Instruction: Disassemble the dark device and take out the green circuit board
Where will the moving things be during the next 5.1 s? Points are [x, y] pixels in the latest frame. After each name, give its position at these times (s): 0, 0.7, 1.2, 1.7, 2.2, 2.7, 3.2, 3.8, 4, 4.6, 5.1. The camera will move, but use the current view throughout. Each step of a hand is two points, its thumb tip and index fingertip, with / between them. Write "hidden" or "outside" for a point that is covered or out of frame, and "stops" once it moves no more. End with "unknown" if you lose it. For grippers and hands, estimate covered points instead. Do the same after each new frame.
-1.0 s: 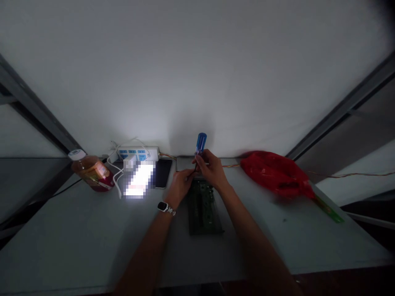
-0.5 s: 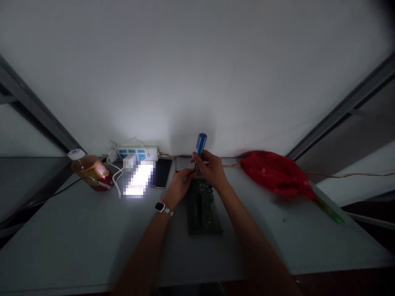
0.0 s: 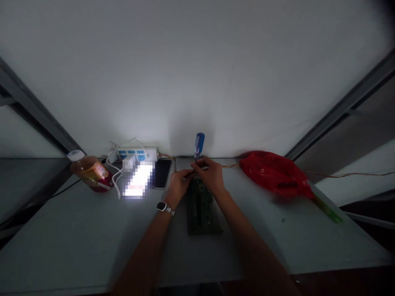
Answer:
left hand: [194, 174]/[197, 172] [194, 175]/[196, 172] [193, 178]/[192, 173] [191, 185]/[192, 179] [193, 174]/[197, 173] [194, 174]/[196, 171] [193, 174]/[194, 174] stops

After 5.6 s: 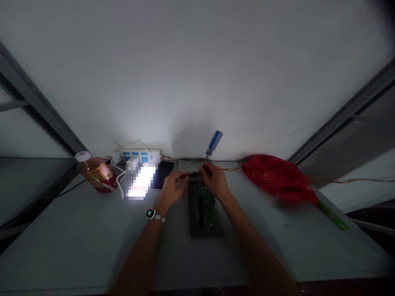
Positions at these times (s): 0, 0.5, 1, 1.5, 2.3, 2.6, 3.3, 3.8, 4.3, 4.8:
blue-handled screwdriver: [209, 152] [232, 177] [231, 179] [227, 181] [234, 182] [233, 181] [243, 174] [212, 152] [204, 157] [206, 158]
left hand: [188, 178]/[190, 175] [193, 191]/[193, 186] [193, 187]/[194, 186] [192, 182]/[192, 180] [181, 179]/[182, 180] [180, 181]/[182, 181] [204, 182]/[205, 181] [199, 178]/[203, 175] stops
right hand: [200, 169]/[199, 169] [217, 180]/[221, 180] [216, 181]/[220, 181] [214, 181]/[217, 182] [219, 179]/[222, 180] [217, 179]/[221, 181] [226, 175]/[229, 174] [201, 161]/[199, 160] [197, 164]/[194, 160] [200, 164]/[199, 161]

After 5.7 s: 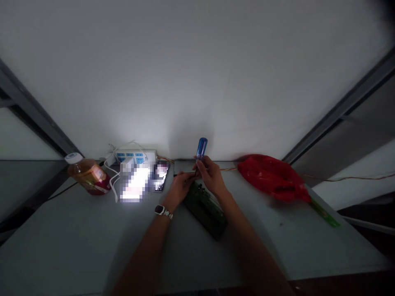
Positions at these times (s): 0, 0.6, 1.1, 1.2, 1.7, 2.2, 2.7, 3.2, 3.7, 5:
blue-handled screwdriver: [200, 157] [198, 158] [199, 157] [200, 156] [198, 157] [199, 158] [201, 159] [200, 157] [198, 156] [224, 177]
left hand: [194, 178]/[198, 175] [194, 178]/[196, 176] [194, 179]/[198, 176] [194, 179]/[197, 176] [194, 179]/[198, 176] [195, 178]/[195, 178] [194, 178]/[196, 177] [195, 179]/[198, 177] [194, 179]/[195, 177] [188, 191]/[188, 186]
right hand: [197, 163]/[195, 161] [194, 168]/[192, 167] [196, 167]/[193, 169] [197, 167]/[192, 167] [195, 166]/[193, 169] [195, 167]/[196, 170] [193, 168]/[196, 170] [195, 169]/[194, 171] [195, 169]/[195, 172] [210, 180]/[213, 181]

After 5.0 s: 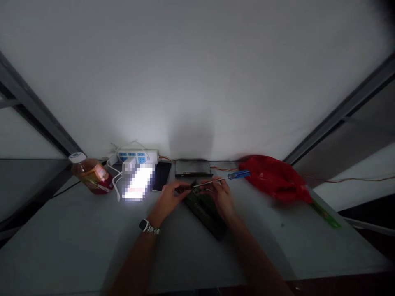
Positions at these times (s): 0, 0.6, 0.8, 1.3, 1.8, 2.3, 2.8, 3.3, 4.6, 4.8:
blue-handled screwdriver: [226, 178] [226, 178] [226, 179] [229, 179] [237, 177] [251, 176] [243, 175] [213, 157] [203, 158] [203, 158]
dark device with green circuit board: [206, 209] [206, 209] [206, 209] [206, 209] [208, 210] [198, 218] [199, 219] [203, 213] stops
left hand: [190, 191]/[190, 186] [191, 183]/[190, 183] [191, 182]/[190, 180] [180, 184]/[183, 184] [195, 216]/[190, 203] [215, 231]/[212, 234] [202, 186]/[203, 188] [195, 181]/[199, 177] stops
right hand: [212, 180]/[215, 181] [213, 179]/[215, 180] [213, 179]/[215, 180] [216, 178]/[218, 179] [223, 178]/[226, 176] [233, 175]/[236, 174] [226, 175]/[228, 174] [202, 168]/[199, 162] [197, 163]/[200, 162] [197, 163]/[201, 163]

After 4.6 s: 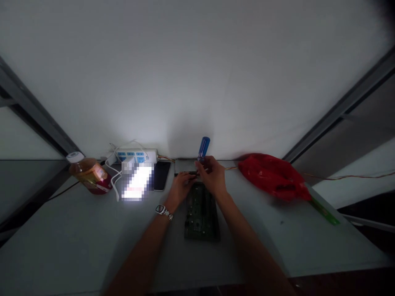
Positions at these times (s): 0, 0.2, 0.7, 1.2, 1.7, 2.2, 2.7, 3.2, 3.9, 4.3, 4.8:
right hand: [196, 162]/[199, 160] [196, 161]/[200, 162] [197, 164]/[198, 165] [197, 161]/[200, 166] [195, 166]/[199, 167] [196, 167]/[194, 167] [196, 167]/[192, 169] [196, 166]/[197, 170] [197, 165]/[199, 169] [198, 165]/[194, 167] [194, 165]/[196, 164]

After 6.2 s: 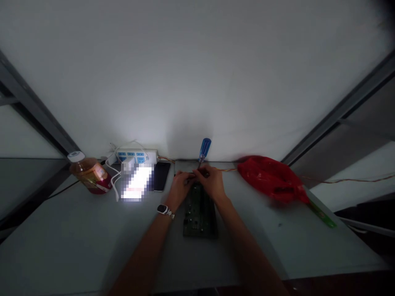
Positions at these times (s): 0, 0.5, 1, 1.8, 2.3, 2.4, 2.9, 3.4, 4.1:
blue-handled screwdriver: [202, 158] [217, 158] [225, 180] [224, 182] [232, 184] [232, 184] [230, 183] [231, 182] [240, 174]
left hand: [195, 178]/[198, 177] [186, 183]/[187, 181] [188, 191]/[189, 189] [190, 185]/[190, 184] [177, 185]/[180, 185] [178, 186]/[181, 186] [178, 185]/[181, 182] [179, 185]/[183, 183] [201, 182]/[204, 183]
right hand: [195, 170]/[196, 171] [205, 169]/[204, 170] [207, 183]/[216, 182] [207, 183]/[214, 182] [214, 180]/[221, 181] [214, 180]/[221, 181] [213, 180]/[219, 181] [213, 180]/[220, 181] [221, 176]/[225, 175]

